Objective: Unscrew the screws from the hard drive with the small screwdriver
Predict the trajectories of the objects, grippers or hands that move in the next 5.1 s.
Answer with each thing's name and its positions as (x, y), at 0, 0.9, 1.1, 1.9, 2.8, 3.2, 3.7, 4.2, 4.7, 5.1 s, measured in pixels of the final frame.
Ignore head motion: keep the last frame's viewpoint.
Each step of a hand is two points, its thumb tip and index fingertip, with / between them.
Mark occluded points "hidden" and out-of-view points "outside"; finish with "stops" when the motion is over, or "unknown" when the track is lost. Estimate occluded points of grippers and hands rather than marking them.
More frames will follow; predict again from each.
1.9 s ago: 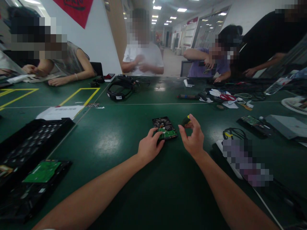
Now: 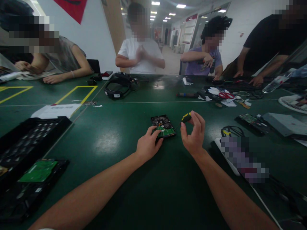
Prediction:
right hand: (183, 124)/(192, 112) (183, 124)/(186, 115) (184, 124)/(186, 115) (185, 124)/(186, 117) (184, 124)/(186, 116) (183, 124)/(185, 118) (183, 125)/(183, 116) (183, 124)/(191, 112) stops

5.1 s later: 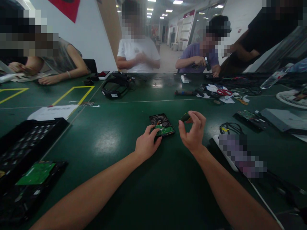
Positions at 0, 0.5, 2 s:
small yellow and black screwdriver: (184, 118) (184, 118) (177, 134)
left hand: (160, 137)/(159, 129) (160, 137)/(159, 129) (166, 144)/(164, 126)
right hand: (182, 122)/(189, 111) (181, 123)/(188, 110) (173, 133)/(176, 130)

